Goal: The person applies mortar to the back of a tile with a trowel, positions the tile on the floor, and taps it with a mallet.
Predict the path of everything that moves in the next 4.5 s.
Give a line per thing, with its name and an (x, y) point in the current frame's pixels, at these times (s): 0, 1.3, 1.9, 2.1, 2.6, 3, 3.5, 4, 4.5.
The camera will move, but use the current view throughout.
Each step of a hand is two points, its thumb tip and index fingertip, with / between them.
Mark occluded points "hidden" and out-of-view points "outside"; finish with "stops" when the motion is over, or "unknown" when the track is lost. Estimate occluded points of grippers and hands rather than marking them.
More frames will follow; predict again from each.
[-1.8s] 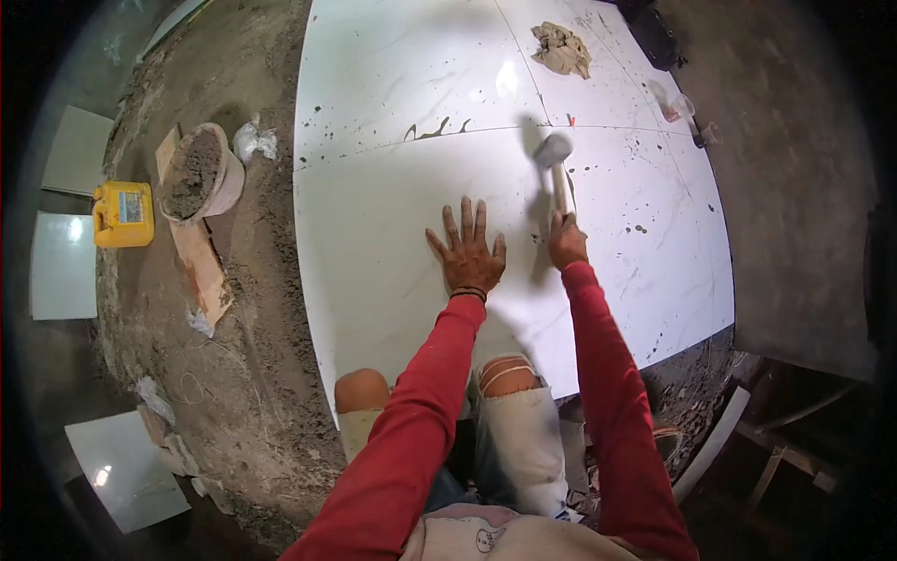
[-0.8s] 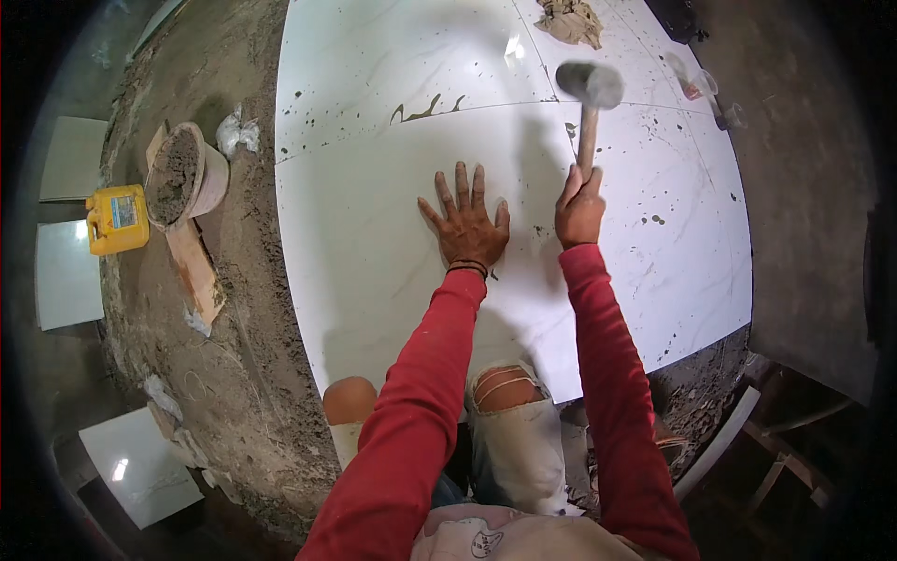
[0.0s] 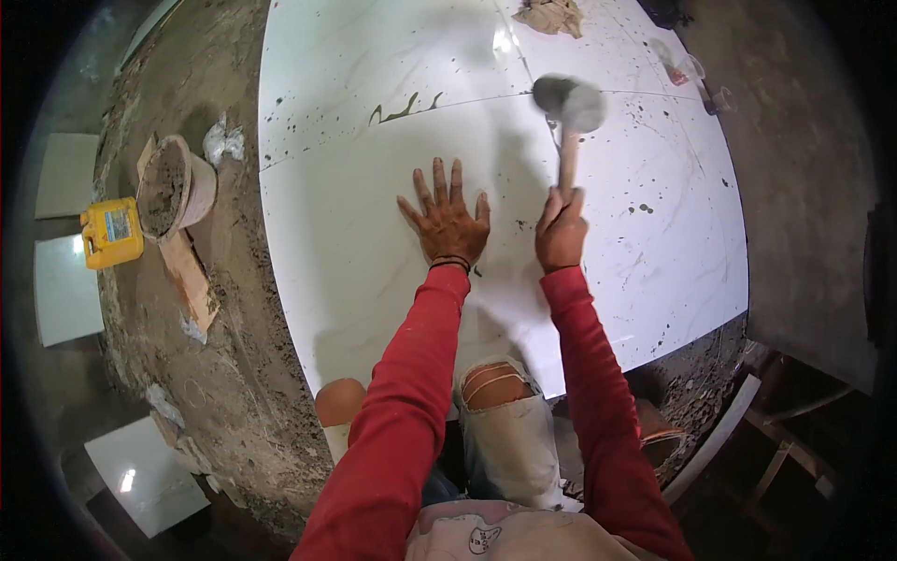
rubber mallet with wooden handle: (570, 133) (531, 125) (491, 89) (478, 113) (416, 160) (368, 115) (333, 145) (306, 120) (283, 164)
left hand: (476, 200)/(453, 165) (467, 199)/(446, 165) (444, 199)/(431, 165) (397, 211)/(375, 181) (368, 228)/(338, 202) (366, 229)/(336, 203) (352, 232)/(317, 208) (339, 249)/(301, 228) (342, 248)/(303, 227)
right hand: (542, 191)/(553, 196) (530, 217)/(542, 222) (493, 199)/(510, 197) (490, 202)/(505, 201) (451, 210)/(464, 208) (415, 197)/(425, 194) (372, 204)/(388, 202) (336, 206)/(350, 201) (325, 217)/(342, 213)

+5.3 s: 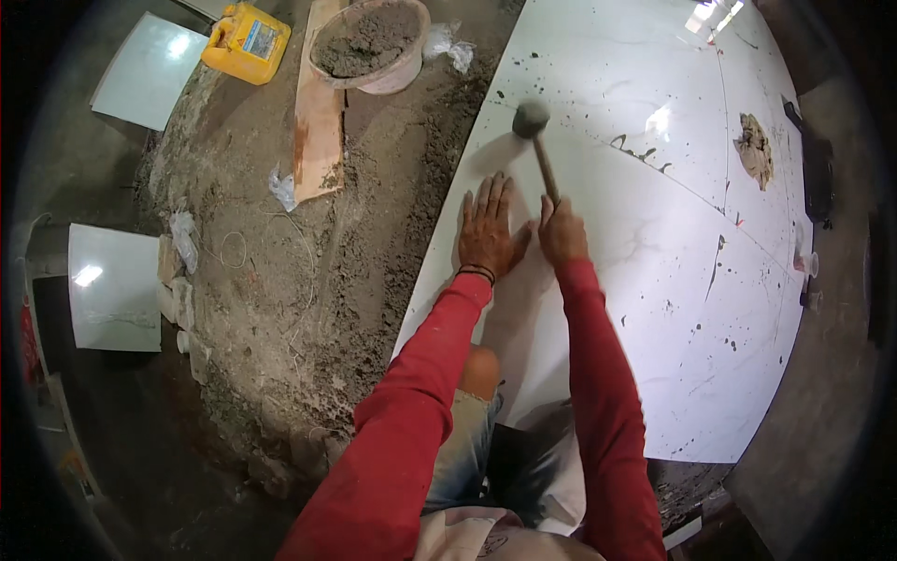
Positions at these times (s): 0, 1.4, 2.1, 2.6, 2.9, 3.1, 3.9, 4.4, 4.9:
rubber mallet with wooden handle: (537, 140) (696, 295) (673, 272) (676, 286) (658, 314) (659, 339) (679, 355) (644, 394) (647, 407)
left hand: (523, 226)/(503, 182) (539, 346)/(516, 258) (538, 349)/(515, 258) (528, 342)/(503, 252) (531, 346)/(509, 256) (533, 342)/(510, 252) (547, 348)/(579, 276) (575, 380)/(616, 310) (575, 373)/(615, 303)
right hand: (543, 196)/(555, 205) (651, 324)/(657, 329) (637, 321)/(645, 324) (620, 372)/(629, 373) (617, 386)/(625, 390) (620, 396)/(625, 398) (623, 419)/(629, 419) (604, 437)/(608, 440) (603, 456)/(606, 453)

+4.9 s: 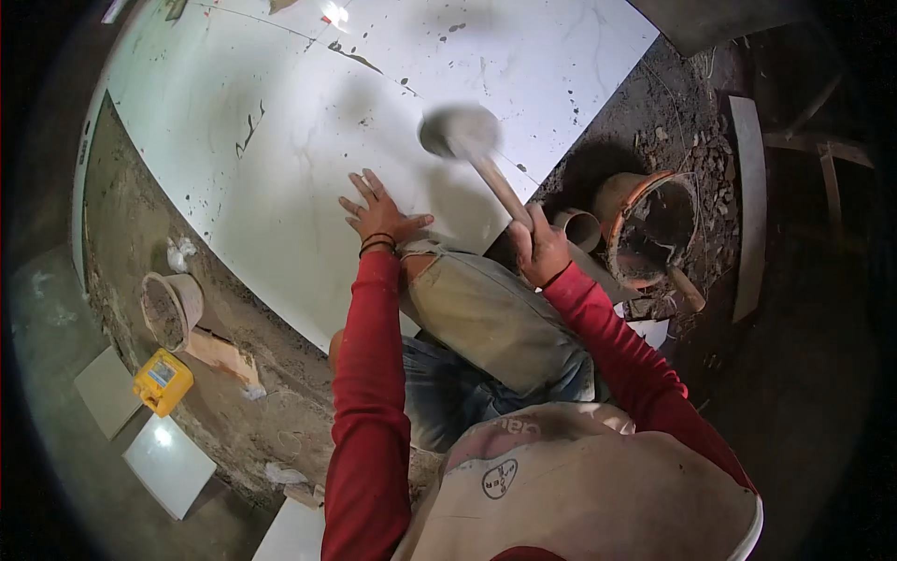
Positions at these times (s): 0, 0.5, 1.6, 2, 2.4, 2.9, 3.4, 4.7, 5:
rubber mallet with wooden handle: (478, 157) (495, 179) (434, 109) (418, 79) (335, 44) (274, 39) (238, 170) (221, 224) (238, 240)
right hand: (514, 227)/(525, 217) (529, 240)/(543, 236) (454, 168)/(470, 164) (448, 135)/(464, 133) (391, 103)/(403, 94) (305, 106)/(317, 97) (281, 178)/(292, 170) (279, 243)/(288, 234) (294, 254)/(305, 245)

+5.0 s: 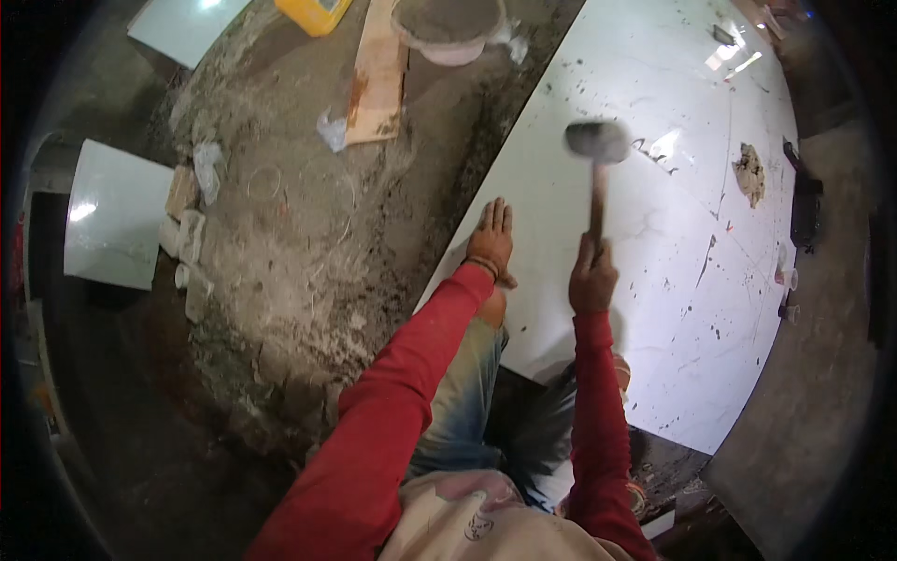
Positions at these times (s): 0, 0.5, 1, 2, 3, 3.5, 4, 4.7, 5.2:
rubber mallet with wooden handle: (598, 165) (645, 218) (588, 220) (706, 266) (639, 139) (677, 128) (708, 120) (665, 108) (626, 110)
left hand: (513, 287)/(515, 207) (512, 289)/(512, 210) (513, 287)/(508, 210) (524, 220)/(520, 198) (557, 220)/(543, 179) (559, 209)/(540, 170) (561, 210)/(541, 171) (555, 211)/(535, 171) (563, 211)/(542, 171)
right hand: (590, 239)/(594, 248) (592, 255)/(590, 259) (576, 278)/(579, 283) (621, 294)/(626, 288) (632, 213)/(637, 208) (661, 177)/(683, 159) (650, 182)/(665, 165) (639, 153)/(640, 152) (609, 174)/(619, 170)

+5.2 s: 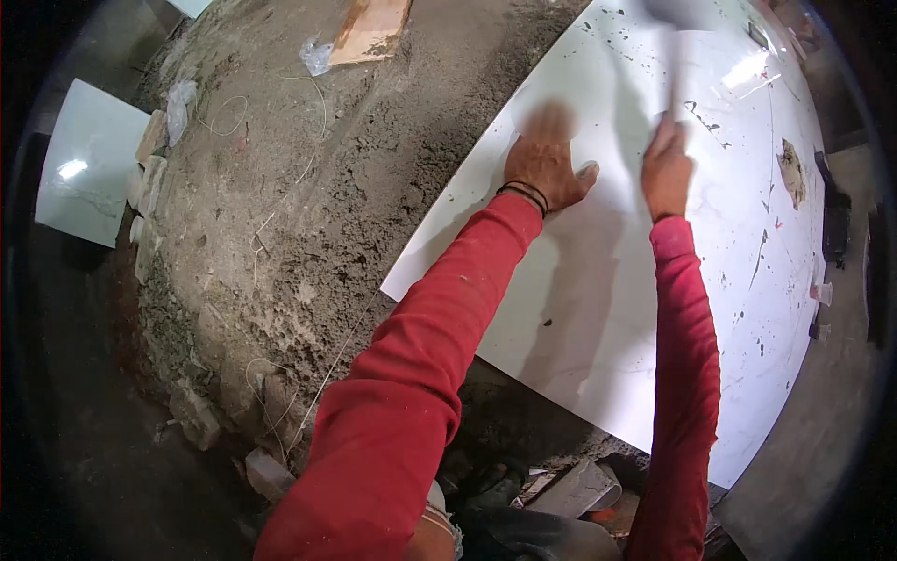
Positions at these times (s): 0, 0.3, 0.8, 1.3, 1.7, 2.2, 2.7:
rubber mallet with wooden handle: (677, 35) (738, 27) (657, 47) (729, 32) (754, 58) (678, 83) (791, 116)
right hand: (658, 112)/(666, 113) (682, 102)/(679, 115) (663, 113)/(670, 129) (696, 96)/(691, 114) (692, 134)/(690, 138) (678, 161)/(682, 171) (731, 198)/(717, 208)

